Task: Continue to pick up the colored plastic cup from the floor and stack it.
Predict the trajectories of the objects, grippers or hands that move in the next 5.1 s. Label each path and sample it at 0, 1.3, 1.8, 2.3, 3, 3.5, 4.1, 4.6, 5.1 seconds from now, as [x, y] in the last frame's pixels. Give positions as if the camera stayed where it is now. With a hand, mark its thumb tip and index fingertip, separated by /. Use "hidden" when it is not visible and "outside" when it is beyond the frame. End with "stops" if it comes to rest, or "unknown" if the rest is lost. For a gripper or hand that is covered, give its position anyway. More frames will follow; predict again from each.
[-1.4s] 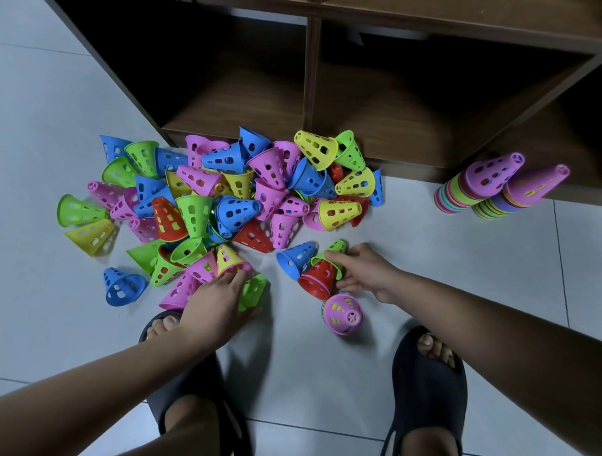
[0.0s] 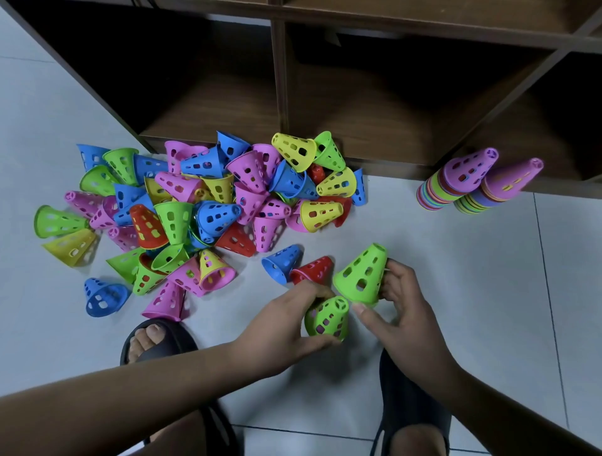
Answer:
green plastic cup: [362, 275] [306, 317] [306, 317] [306, 317] hidden hidden hidden hidden hidden
blue plastic cup: [281, 264] [270, 255] [290, 285] [304, 291] hidden hidden hidden hidden hidden
red plastic cup: [313, 272] [313, 272] [310, 256] [323, 241] [310, 316] [306, 312] stops
blue plastic cup: [217, 218] [217, 218] [217, 218] [217, 218] [217, 218] [217, 218] [225, 215] [220, 218] [304, 287]
yellow plastic cup: [320, 215] [320, 215] [320, 215] [320, 215] [320, 215] [320, 215] [319, 215] [322, 223] [354, 242]
left hand: [338, 339]/[331, 298] [254, 261]/[259, 258] [266, 270]/[275, 261] [277, 277]/[287, 268] [290, 307]/[291, 293] [263, 268]/[263, 257] [232, 228]/[225, 201] [235, 224]/[221, 209] [313, 290]/[303, 269]
right hand: [353, 311]/[373, 265] [339, 310]/[313, 288] [342, 288]/[312, 268] [343, 250]/[347, 247] [333, 306]/[339, 321] [339, 271]/[339, 269] [330, 219]/[334, 199] [337, 221]/[341, 218] [379, 243]/[372, 240]

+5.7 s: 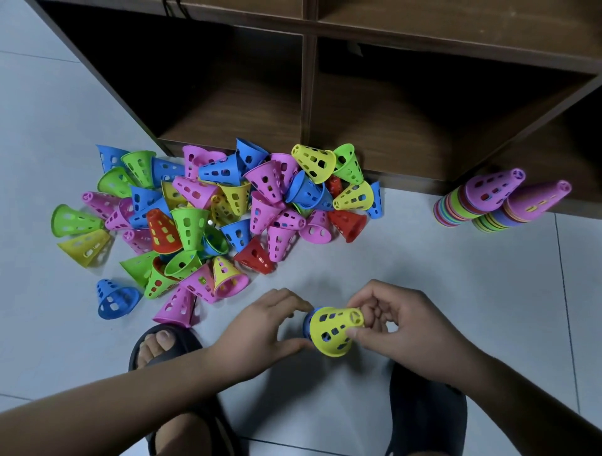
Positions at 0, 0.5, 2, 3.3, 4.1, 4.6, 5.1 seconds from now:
red plastic cup: [348, 225] [348, 225] [326, 328] hidden hidden hidden hidden
nested yellow and pink cups: [227, 276] [230, 280] [291, 269] [324, 330] stops
yellow plastic cup: [355, 196] [355, 196] [355, 196] [355, 196] [345, 219] [345, 239] [320, 287]
pink plastic cup: [264, 212] [264, 212] [264, 212] [264, 212] [263, 210] [251, 219] [253, 223]
left hand: [312, 342]/[310, 311] [238, 281]/[233, 268] [266, 273]/[261, 273] [274, 291]/[284, 277] [259, 233]/[264, 207] [247, 238]/[247, 215] [241, 227]/[241, 220]
right hand: [351, 334]/[352, 315] [351, 271]/[350, 264] [345, 312]/[343, 310] [348, 277]/[346, 267] [361, 238]/[355, 226] [363, 246]/[363, 244] [343, 276]/[340, 271]

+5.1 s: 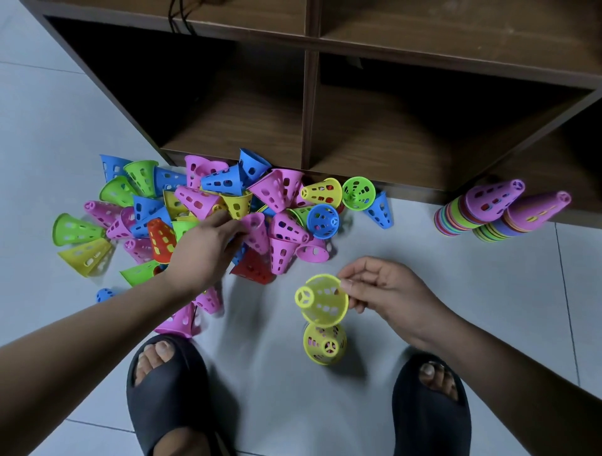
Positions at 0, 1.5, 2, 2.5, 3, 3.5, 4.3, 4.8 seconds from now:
pink plastic cup: [254, 232] [327, 342] [327, 342] [327, 342] [327, 342] [327, 342] hidden hidden
blue plastic cup: [379, 211] [379, 212] [376, 233] [389, 230] [365, 247] [366, 319] [326, 342] [326, 342]
pink plastic cup: [281, 255] [281, 255] [282, 256] [287, 282] [324, 278] [323, 314] hidden hidden
left hand: [242, 236]/[242, 230] [295, 293]/[295, 294] [266, 264]/[272, 241] [273, 272]/[271, 270] [297, 269]/[293, 277] [301, 307]/[303, 316] [289, 306]/[285, 307] [244, 261]/[238, 250]
right hand: [344, 287]/[341, 281] [388, 229]/[377, 216] [396, 247]/[379, 236] [413, 252]/[397, 245] [392, 245]/[390, 246] [372, 316]/[363, 307] [362, 301]/[360, 302] [361, 242]/[359, 215]

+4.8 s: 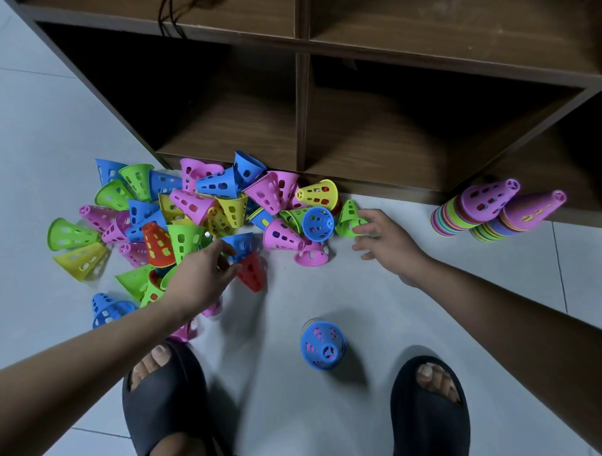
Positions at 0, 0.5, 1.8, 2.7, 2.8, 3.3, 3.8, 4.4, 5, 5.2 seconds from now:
green plastic cup: [350, 220] [354, 240] [326, 361] hidden hidden hidden hidden hidden hidden hidden
red plastic cup: [250, 272] [257, 282] [322, 325] [321, 347] [321, 347] [321, 347] [321, 347] [321, 347] hidden hidden
blue plastic cup: [318, 224] [318, 224] [318, 224] [318, 224] [318, 224] [321, 226] [347, 246] [336, 323] hidden hidden
pink plastic cup: [282, 236] [282, 236] [282, 236] [282, 236] [282, 236] [285, 236] [292, 248] [301, 286] [322, 354] [322, 346]
left hand: [240, 264]/[234, 253] [248, 270]/[240, 282] [291, 333]/[292, 331] [271, 276]/[276, 259] [267, 264]/[271, 242] [269, 245]/[265, 227] [265, 245]/[270, 249] [268, 280]/[276, 286] [297, 331]/[298, 338] [287, 315]/[288, 317]
right hand: [357, 243]/[355, 217] [371, 240]/[368, 237] [350, 340]/[357, 333] [343, 267]/[332, 254] [344, 260]/[328, 236] [356, 249]/[335, 225] [363, 258]/[363, 252] [365, 323]/[364, 333] [351, 330]/[354, 339] [356, 314]/[351, 313]

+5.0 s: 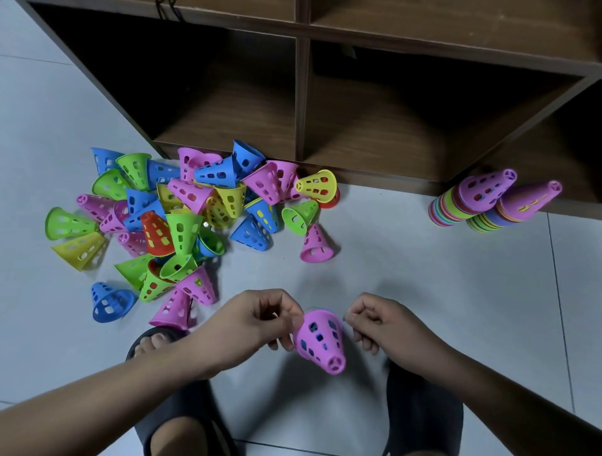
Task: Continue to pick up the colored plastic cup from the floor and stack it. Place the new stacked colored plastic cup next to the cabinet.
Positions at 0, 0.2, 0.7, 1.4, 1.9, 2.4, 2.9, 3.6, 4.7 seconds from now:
stack of colored cups: [320, 334] [320, 334] [320, 334] [320, 334] [320, 334] [320, 334] [320, 334] [326, 325] [439, 191]
pink plastic cup: [316, 245] [316, 245] [316, 245] [322, 272] [315, 329] [323, 356] hidden hidden hidden
blue plastic cup: [250, 234] [250, 234] [251, 232] [269, 247] [298, 259] [328, 318] [325, 334] [326, 324] [453, 182]
left hand: [296, 318]/[298, 325] [286, 303]/[287, 305] [242, 240]/[240, 226] [248, 249]/[248, 255] [274, 260]/[275, 273] [298, 303]/[294, 319] [299, 315]/[295, 329] [302, 305]/[304, 310] [269, 285]/[272, 286]
right hand: [349, 317]/[352, 326] [354, 302]/[349, 301] [332, 265]/[323, 244] [340, 262]/[339, 260] [340, 318]/[339, 315] [352, 324]/[342, 315] [348, 329]/[351, 337] [315, 386]/[300, 334] [402, 245]/[407, 208]

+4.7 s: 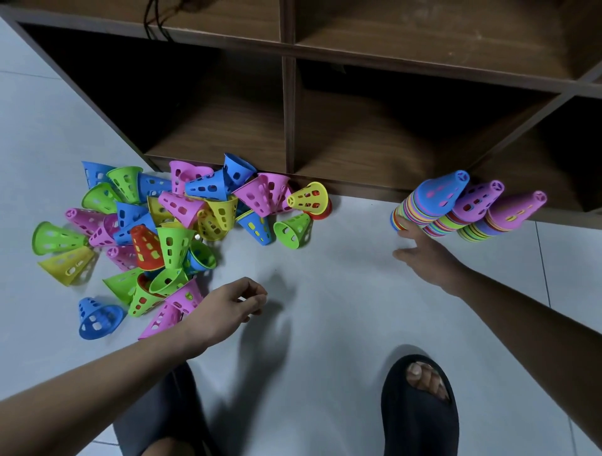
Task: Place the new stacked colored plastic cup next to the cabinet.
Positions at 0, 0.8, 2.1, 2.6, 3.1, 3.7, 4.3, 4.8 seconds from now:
yellow plastic cup: [309, 198] [309, 198] [226, 202] [137, 316] [137, 316] hidden hidden hidden
blue plastic cup: [99, 318] [99, 318] [99, 316] [61, 294] [223, 299] [251, 318] [228, 314] hidden
green plastic cup: [293, 231] [293, 231] [293, 231] [293, 231] [290, 232] [289, 235] [267, 274] [244, 300]
left hand: [261, 298]/[264, 299] [202, 305]/[202, 294] [97, 293]/[67, 297] [65, 283]/[22, 275] [241, 302]/[232, 271] [258, 327]/[259, 305] [242, 322]/[237, 307] [210, 325]/[206, 314]
right hand: [394, 255]/[397, 218] [333, 244]/[326, 225] [277, 216]/[275, 197] [272, 282]/[269, 271] [296, 244]/[289, 227] [320, 248]/[300, 238] [281, 271]/[289, 278] [263, 289]/[268, 305]

